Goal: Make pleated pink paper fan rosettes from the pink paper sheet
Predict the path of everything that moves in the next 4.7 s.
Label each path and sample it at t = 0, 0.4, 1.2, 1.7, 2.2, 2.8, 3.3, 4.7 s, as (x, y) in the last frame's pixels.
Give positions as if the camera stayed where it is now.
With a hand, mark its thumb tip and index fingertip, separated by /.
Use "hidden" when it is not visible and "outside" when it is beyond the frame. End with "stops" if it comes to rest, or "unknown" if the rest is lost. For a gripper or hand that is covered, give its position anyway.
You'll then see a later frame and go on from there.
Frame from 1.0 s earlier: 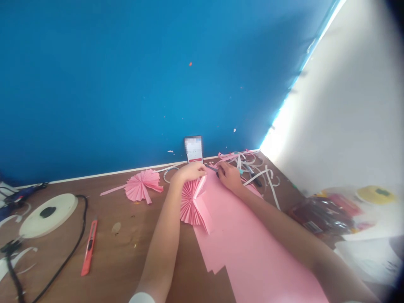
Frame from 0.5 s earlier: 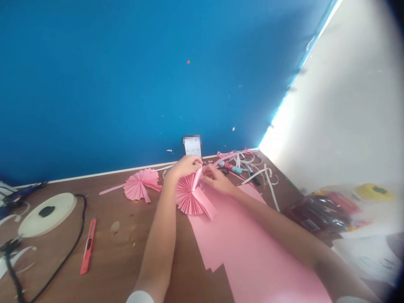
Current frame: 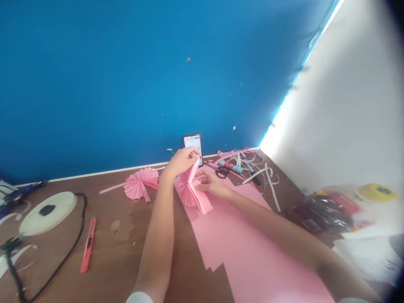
pleated pink paper fan: (193, 189) (195, 186) (195, 189) (198, 182) (201, 178) (198, 179) (199, 176) (204, 171)
left hand: (197, 157)/(200, 157) (195, 155)/(199, 153) (209, 154)/(211, 154) (214, 157)/(214, 156) (211, 165)/(206, 166) (211, 167)/(206, 172) (196, 147)/(213, 158) (202, 171)/(202, 173)
right hand: (196, 187)/(197, 178) (199, 183)/(200, 177) (198, 178)/(195, 177) (206, 166)/(206, 163) (215, 157)/(214, 163) (216, 157)/(217, 155) (222, 155)/(224, 154) (216, 167)/(208, 167)

